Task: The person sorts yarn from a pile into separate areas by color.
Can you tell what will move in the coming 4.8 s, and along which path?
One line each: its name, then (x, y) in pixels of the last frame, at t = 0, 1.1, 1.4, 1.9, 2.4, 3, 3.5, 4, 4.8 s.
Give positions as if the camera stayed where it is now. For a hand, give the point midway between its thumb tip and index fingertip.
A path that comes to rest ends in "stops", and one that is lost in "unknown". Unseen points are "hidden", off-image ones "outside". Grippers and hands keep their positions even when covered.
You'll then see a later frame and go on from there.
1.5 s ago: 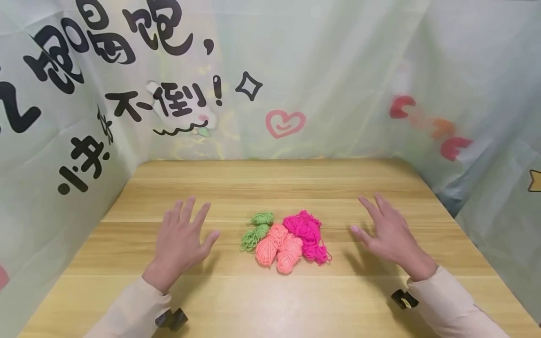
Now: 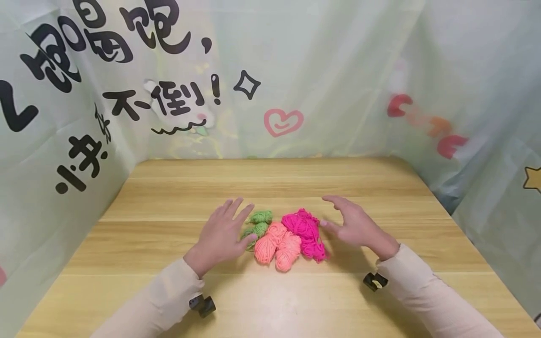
large magenta yarn skein: (300, 224) (300, 224) (300, 224) (297, 223) (298, 224) (299, 223) (302, 221) (303, 217) (311, 210)
left hand: (258, 221) (273, 222) (275, 223) (279, 221) (278, 222) (280, 221) (282, 220) (283, 221) (287, 222)
right hand: (327, 211) (309, 219) (304, 223) (302, 226) (303, 227) (307, 224) (310, 219) (311, 217) (318, 208)

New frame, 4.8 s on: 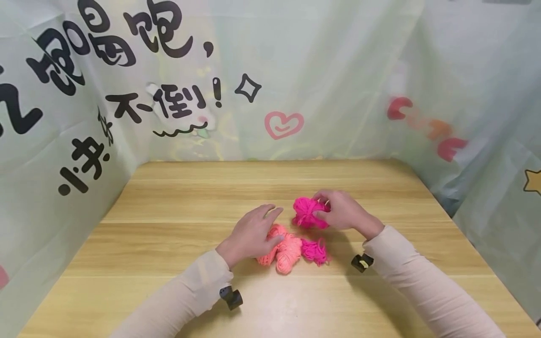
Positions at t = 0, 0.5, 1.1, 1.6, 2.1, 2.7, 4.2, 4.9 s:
large magenta yarn skein: (311, 211) (320, 206) (327, 202) (331, 201) (335, 198) (338, 196) (344, 192) (349, 191)
left hand: (287, 224) (295, 221) (303, 211) (305, 206) (309, 203) (314, 201) (318, 219) (317, 224)
right hand: (319, 210) (327, 204) (335, 200) (339, 198) (341, 194) (345, 194) (351, 189) (356, 186)

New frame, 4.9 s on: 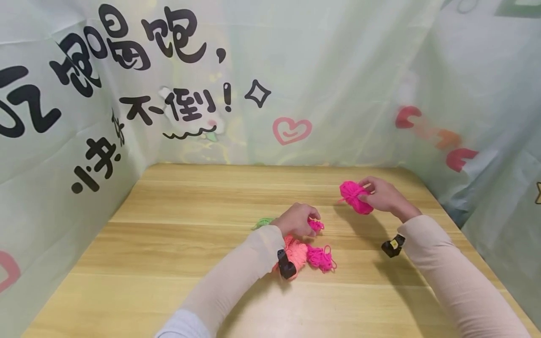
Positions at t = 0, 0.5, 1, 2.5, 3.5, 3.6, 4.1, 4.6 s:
large magenta yarn skein: (356, 197) (361, 196) (366, 196) (376, 197) (379, 203) stops
small magenta yarn bundle: (315, 225) (316, 227) (317, 223) (325, 217) (331, 216) (333, 216) (336, 217) (340, 216)
left hand: (323, 230) (320, 231) (323, 229) (331, 222) (337, 221) (338, 222) (341, 223) (347, 221)
right hand: (363, 193) (369, 193) (374, 193) (386, 194) (389, 200) (389, 199) (392, 192) unknown

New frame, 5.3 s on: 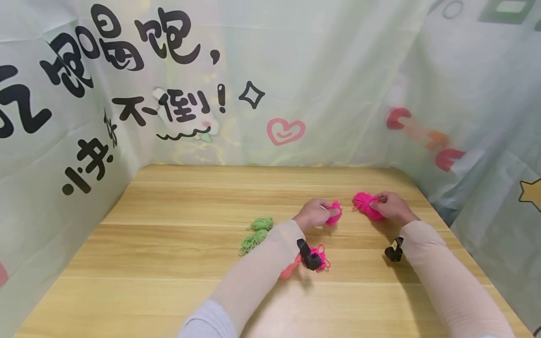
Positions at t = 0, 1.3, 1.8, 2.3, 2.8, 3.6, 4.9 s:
small magenta yarn bundle: (335, 212) (341, 206) (350, 206) stops
left hand: (342, 211) (349, 203) (354, 205) (354, 199) (353, 199) (330, 184) (288, 190)
right hand: (378, 202) (377, 202) (378, 202) (378, 201) (379, 200) (380, 188) (350, 195)

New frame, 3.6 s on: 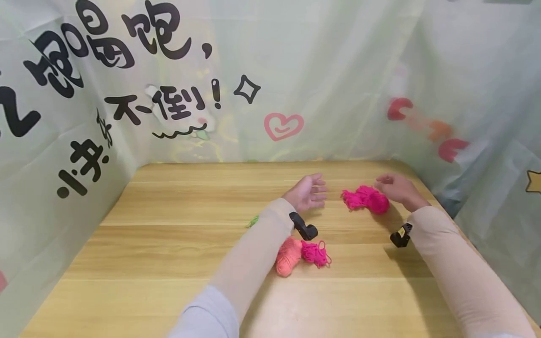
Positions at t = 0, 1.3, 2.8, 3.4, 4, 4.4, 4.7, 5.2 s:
loose magenta yarn bundle: (315, 253) (315, 253) (315, 253) (315, 255) (315, 250) (318, 242) (319, 239) (319, 229)
left hand: (330, 179) (287, 187) (278, 231) (275, 241) (275, 242) (276, 241) stops
right hand: (382, 182) (350, 190) (314, 246) (315, 257) (316, 252) (319, 242) (320, 238) (321, 228)

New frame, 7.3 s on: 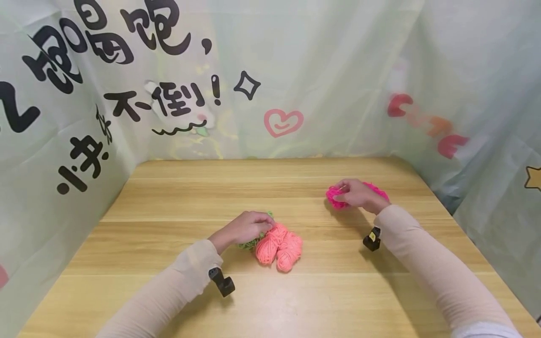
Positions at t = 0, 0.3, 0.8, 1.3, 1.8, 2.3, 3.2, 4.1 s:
pair of coral yarn skeins: (279, 248) (279, 248) (279, 248) (279, 248) (279, 248) (279, 248) (279, 248) (290, 255)
left hand: (278, 228) (278, 228) (278, 229) (279, 228) (279, 228) (278, 226) (274, 226) (280, 240)
right hand: (338, 196) (342, 193) (345, 193) (347, 194) (347, 191) (350, 186) (331, 213) (313, 237)

